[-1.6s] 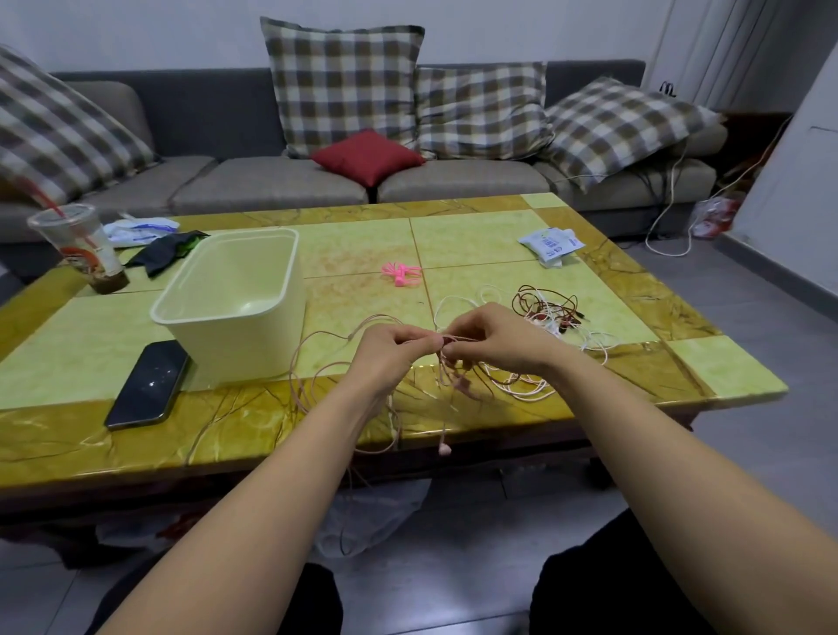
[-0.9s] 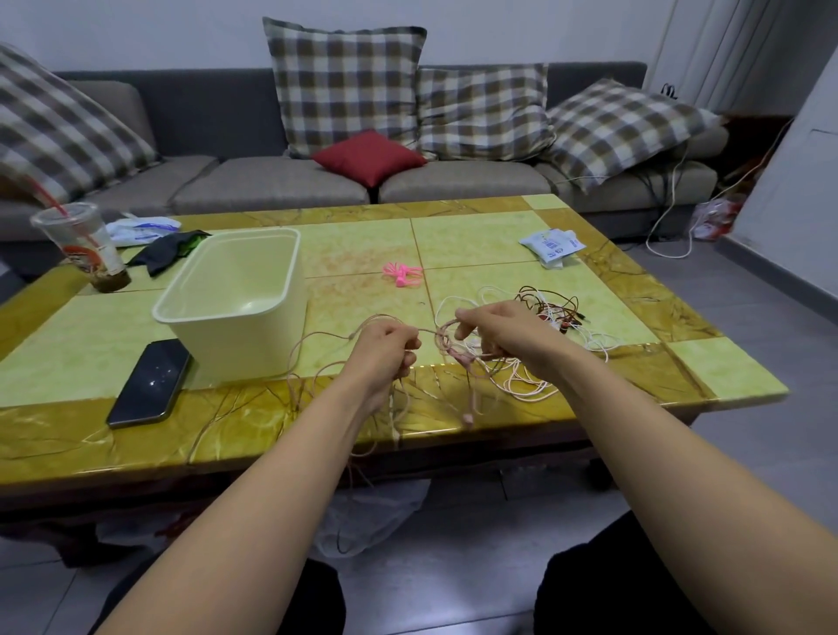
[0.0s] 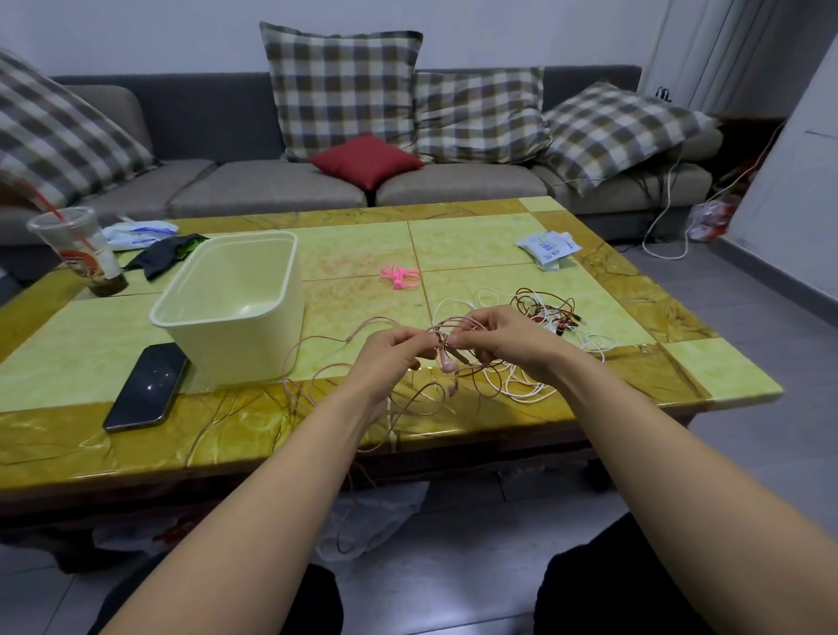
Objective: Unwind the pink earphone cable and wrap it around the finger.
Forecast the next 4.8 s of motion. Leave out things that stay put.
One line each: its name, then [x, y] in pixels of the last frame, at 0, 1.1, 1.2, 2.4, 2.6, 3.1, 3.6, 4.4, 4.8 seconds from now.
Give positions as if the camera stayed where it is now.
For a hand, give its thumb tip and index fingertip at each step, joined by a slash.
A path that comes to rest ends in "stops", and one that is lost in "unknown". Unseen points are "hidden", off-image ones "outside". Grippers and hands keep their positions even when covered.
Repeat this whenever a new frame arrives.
pink wired earphones: [445, 354] [448, 352] [446, 348] [435, 348] [435, 358] [440, 373] [436, 373] [457, 313] [422, 357]
left hand: [439, 337]/[443, 340] [439, 345]/[438, 344] [435, 330]/[440, 342] [423, 334]/[423, 338] [427, 331]/[429, 340] [436, 343]/[432, 351] [428, 344]/[428, 355] [406, 318]/[409, 326] [375, 324]/[395, 325]
right hand: [445, 341]/[451, 346] [450, 319]/[451, 334] [461, 312]/[456, 326] [471, 316]/[457, 324] [451, 325]/[437, 323] [440, 313]/[440, 348] [458, 335]/[448, 367] [510, 291]/[505, 290] [455, 335]/[443, 358]

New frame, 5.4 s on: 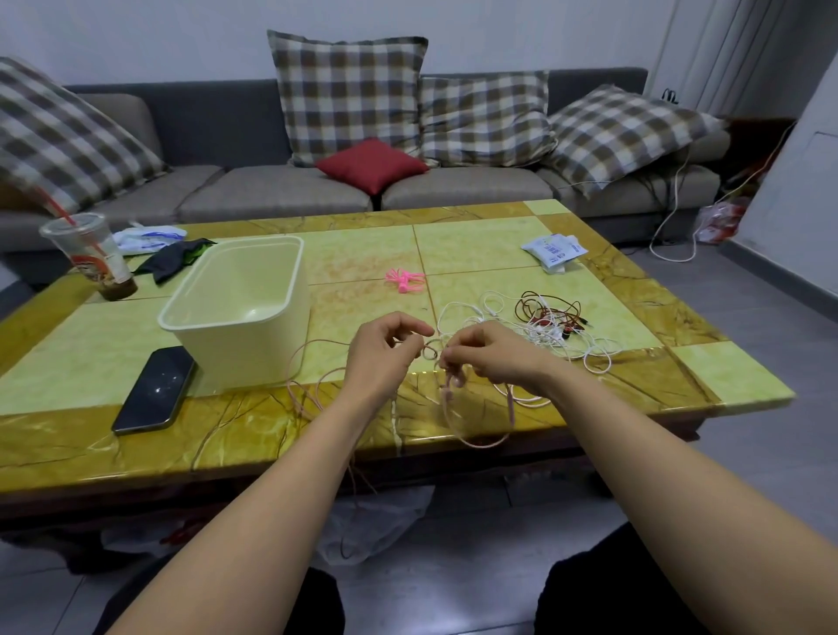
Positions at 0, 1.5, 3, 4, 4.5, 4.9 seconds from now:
left hand: [419, 339]/[434, 335] [443, 338]/[439, 351] [417, 358]/[432, 356] [396, 333]/[423, 342] [433, 341]/[438, 337] [345, 330]/[372, 338]
right hand: [444, 354]/[443, 368] [465, 326]/[454, 316] [467, 347]/[482, 370] [487, 343]/[481, 364] [436, 356]/[418, 357] [461, 380]/[447, 392]

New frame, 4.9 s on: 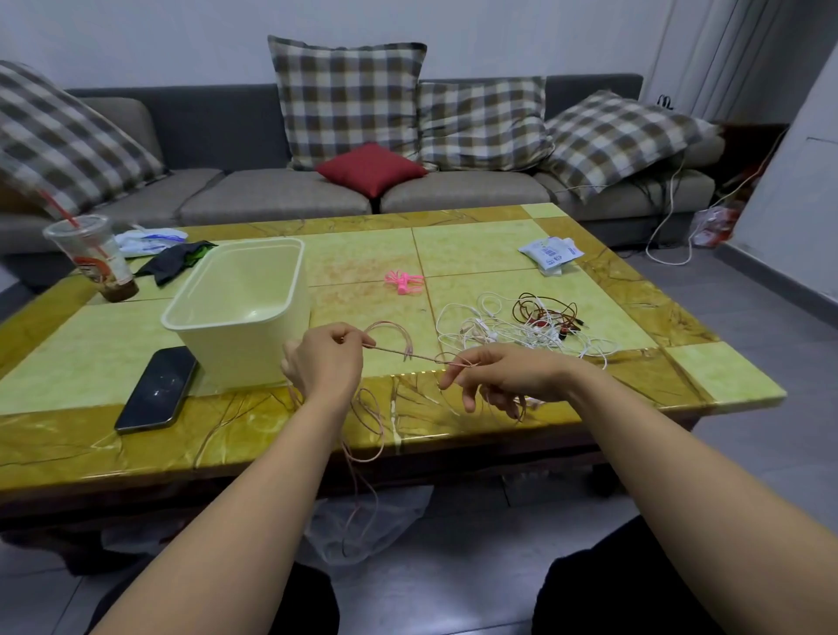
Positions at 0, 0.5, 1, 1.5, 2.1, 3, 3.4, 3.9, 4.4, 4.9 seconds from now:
pink wired earphones: [432, 363] [447, 366] [447, 357] [449, 349] [446, 367] [439, 360] [437, 358] [450, 360] [452, 360] [440, 371]
left hand: [345, 330]/[372, 338] [438, 360]/[454, 351] [425, 320]/[424, 361] [426, 304]/[443, 351] [422, 302]/[432, 364] [425, 326]/[432, 343] [419, 317]/[432, 336] [428, 318]/[435, 337] [471, 372]/[461, 385] [449, 354]/[449, 363]
right hand: [459, 379]/[446, 390] [446, 360]/[443, 385] [468, 351]/[453, 370] [461, 348]/[455, 344] [463, 331]/[440, 344] [470, 368]/[454, 364] [453, 360]/[445, 362] [463, 318]/[459, 336] [466, 319]/[462, 331] [461, 333]/[456, 344]

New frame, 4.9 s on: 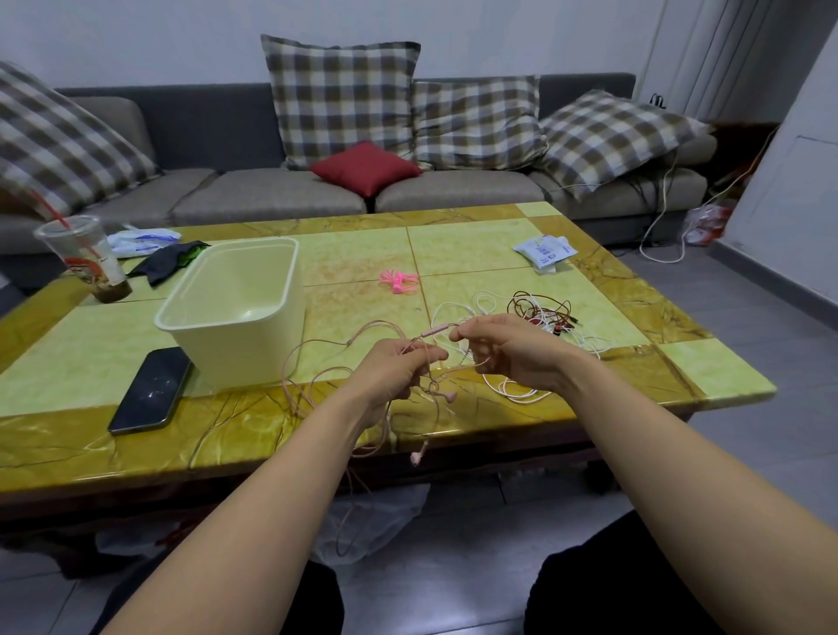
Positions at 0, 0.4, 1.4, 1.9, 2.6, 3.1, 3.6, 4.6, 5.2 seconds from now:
pink wired earphones: [435, 369] [440, 363] [436, 352] [436, 359] [436, 358] [439, 357] [442, 355] [436, 350] [441, 346]
left hand: [443, 353]/[444, 361] [427, 331]/[437, 347] [433, 324]/[429, 352] [436, 334]/[434, 358] [439, 357]/[436, 358] [434, 365]/[433, 357] [444, 358]/[436, 373] [437, 355]/[432, 346] [433, 348]/[434, 348]
right hand: [455, 331]/[450, 342] [461, 317]/[475, 332] [460, 322]/[463, 337] [438, 364]/[438, 352] [447, 356]/[444, 356] [446, 362]/[449, 367] [443, 343]/[448, 346] [443, 343]/[446, 347] [458, 348]/[448, 347]

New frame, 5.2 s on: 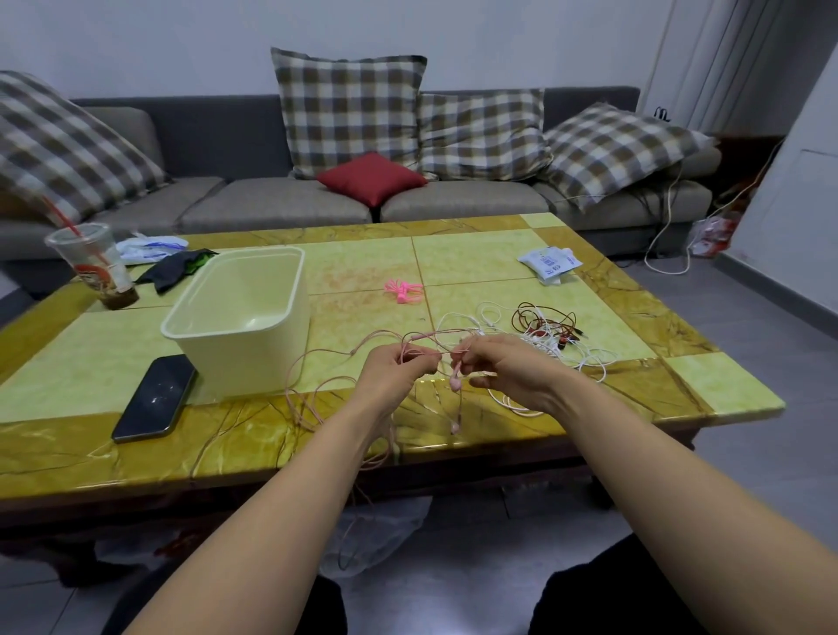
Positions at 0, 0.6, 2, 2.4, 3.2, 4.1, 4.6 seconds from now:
left hand: [438, 359]/[438, 359] [437, 350]/[428, 363] [414, 326]/[434, 354] [469, 358]/[455, 364] [436, 347]/[448, 352] [431, 333]/[445, 363] [460, 378]/[450, 381]
right hand: [462, 360]/[453, 359] [453, 350]/[460, 350] [452, 378]/[447, 370] [462, 358]/[464, 351] [457, 355]/[461, 357] [468, 345]/[463, 354] [464, 345]/[466, 350]

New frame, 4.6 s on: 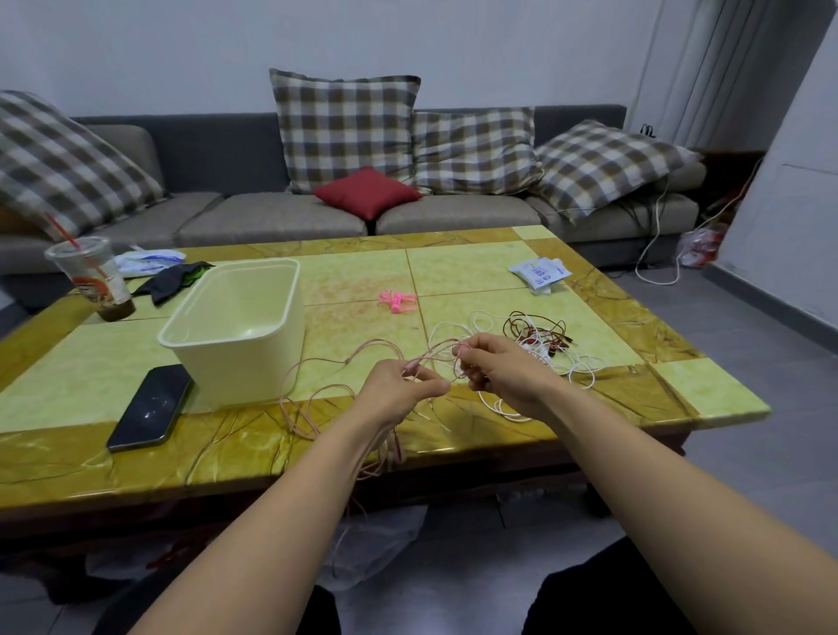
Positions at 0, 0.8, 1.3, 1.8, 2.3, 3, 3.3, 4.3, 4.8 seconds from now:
pink wired earphones: [439, 360] [431, 358] [418, 399] [430, 415] [444, 391] [460, 404] [465, 407] [452, 400] [448, 379]
left hand: [451, 383]/[441, 386] [439, 357]/[435, 358] [405, 360]/[427, 359] [422, 390]/[424, 397] [372, 332]/[381, 329] [442, 385]/[454, 392] [411, 357]/[424, 377] [430, 366]/[440, 335] [434, 369]/[434, 379]
right hand: [455, 351]/[457, 356] [456, 372]/[450, 350] [506, 365]/[478, 372] [493, 387]/[486, 393] [452, 411]/[453, 429] [450, 396]/[451, 412] [483, 421]/[475, 436] [450, 383]/[447, 400] [460, 376]/[457, 386]

